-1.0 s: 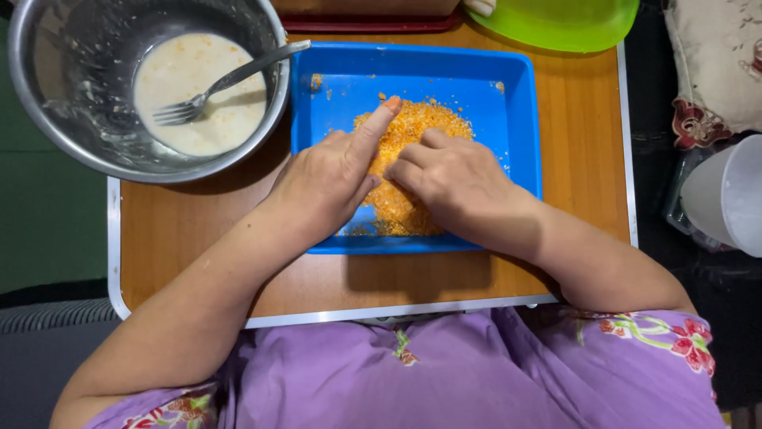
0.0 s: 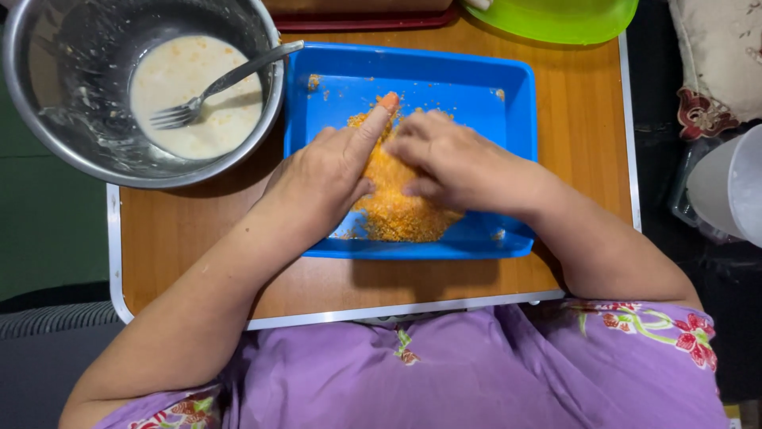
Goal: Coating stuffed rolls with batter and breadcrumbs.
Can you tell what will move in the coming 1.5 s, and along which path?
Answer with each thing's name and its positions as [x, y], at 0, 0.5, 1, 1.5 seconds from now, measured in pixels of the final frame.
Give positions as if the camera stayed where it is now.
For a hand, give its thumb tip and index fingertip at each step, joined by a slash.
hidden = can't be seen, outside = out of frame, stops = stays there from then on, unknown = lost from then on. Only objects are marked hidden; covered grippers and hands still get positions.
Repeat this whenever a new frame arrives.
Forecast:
breadcrumb-coated stuffed roll: [391, 185] [401, 188] [413, 193] [395, 212]
left hand: [371, 191]/[389, 96] [363, 162]/[394, 96] [387, 199]/[410, 117] [372, 228]/[413, 143]
right hand: [407, 192]/[389, 151] [415, 169]/[418, 153] [433, 174]/[419, 158] [423, 221]/[386, 176]

